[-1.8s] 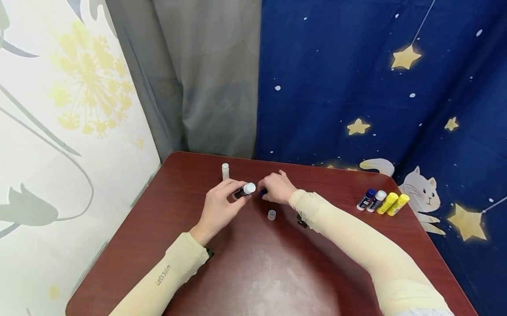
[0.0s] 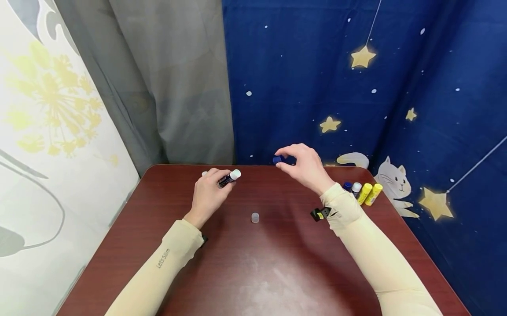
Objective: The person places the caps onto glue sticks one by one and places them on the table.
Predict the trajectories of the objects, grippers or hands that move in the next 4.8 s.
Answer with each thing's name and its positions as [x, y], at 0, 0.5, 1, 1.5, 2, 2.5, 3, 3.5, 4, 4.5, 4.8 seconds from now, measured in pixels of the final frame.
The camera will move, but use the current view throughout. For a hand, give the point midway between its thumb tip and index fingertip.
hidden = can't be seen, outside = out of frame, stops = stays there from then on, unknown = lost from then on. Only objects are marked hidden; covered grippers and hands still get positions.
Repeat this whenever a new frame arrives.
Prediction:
dark blue glue stick: [228, 179] [229, 179] [235, 179] [243, 180] [243, 182] stops
blue glue stick cap: [278, 160] [278, 164] [268, 167] [261, 173] [258, 175] [256, 177] [256, 178] [256, 180] stops
left hand: [229, 178] [230, 178] [235, 179] [242, 181] [243, 183] stops
right hand: [272, 161] [272, 165] [260, 168] [254, 173] [251, 176] [250, 178] [250, 179] [250, 180] [248, 181] stops

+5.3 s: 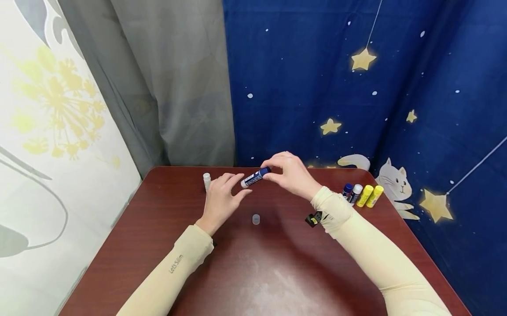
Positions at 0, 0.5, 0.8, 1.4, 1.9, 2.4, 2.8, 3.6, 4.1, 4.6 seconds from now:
dark blue glue stick: [252, 179] [285, 170] [297, 171] [315, 178] [325, 186] [330, 191] [331, 195] stops
blue glue stick cap: [265, 171] [296, 162] [307, 163] [324, 170] [331, 177] [335, 182] [335, 185] stops
left hand: [243, 183] [239, 183] [239, 184] [234, 187] [232, 189] [228, 190] [229, 191] [230, 193] [231, 190] [234, 184]
right hand: [258, 173] [290, 164] [301, 165] [318, 171] [327, 178] [330, 184] [331, 188] [329, 189] [326, 178] [313, 163]

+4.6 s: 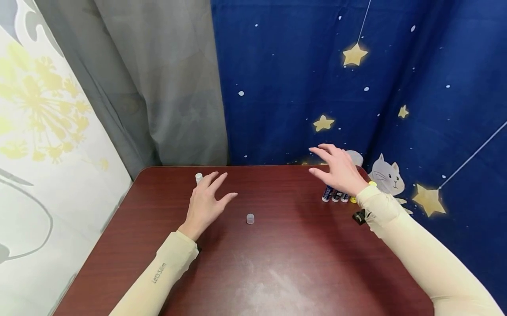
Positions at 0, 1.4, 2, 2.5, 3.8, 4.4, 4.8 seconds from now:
clear glue stick cap: [250, 219] [250, 219] [250, 219] [249, 218] [284, 190] [288, 191] [288, 187]
left hand: [227, 184] [226, 185] [217, 187] [202, 184] [195, 179] [197, 180] [190, 172]
right hand: [306, 161] [258, 187] [241, 210] [241, 219] [278, 192] [281, 193] [282, 189]

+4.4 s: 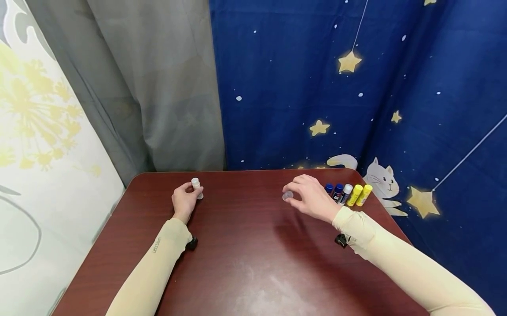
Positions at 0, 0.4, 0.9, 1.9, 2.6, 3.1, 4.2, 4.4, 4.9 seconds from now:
white glue stick: [197, 187] [190, 178] [192, 171] [224, 173] [241, 179] [243, 180] [242, 186] stops
clear glue stick cap: [288, 196] [288, 192] [287, 184] [269, 171] [255, 174] [254, 174] [251, 180] stops
left hand: [194, 185] [187, 177] [190, 169] [219, 170] [234, 177] [235, 180] [236, 186] stops
right hand: [281, 197] [282, 194] [280, 185] [262, 172] [247, 175] [246, 176] [244, 180] stops

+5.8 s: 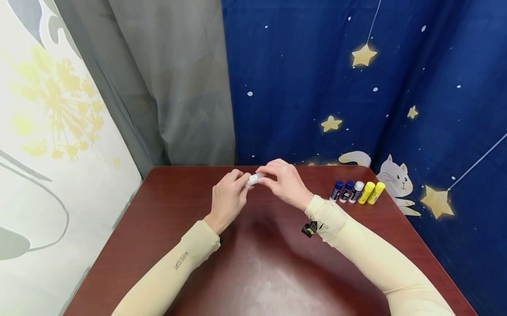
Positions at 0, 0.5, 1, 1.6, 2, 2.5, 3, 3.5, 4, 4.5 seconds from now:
white glue stick: [251, 181] [253, 182] [252, 184] [247, 181] [256, 175] [284, 168] [301, 173] [311, 181] [319, 189] [322, 192]
clear glue stick cap: [257, 177] [257, 180] [256, 182] [253, 177] [268, 167] [294, 160] [308, 163] [316, 172] [322, 180] [324, 182]
right hand: [252, 178] [252, 181] [250, 184] [247, 178] [261, 167] [286, 160] [302, 163] [310, 172] [316, 180] [318, 182]

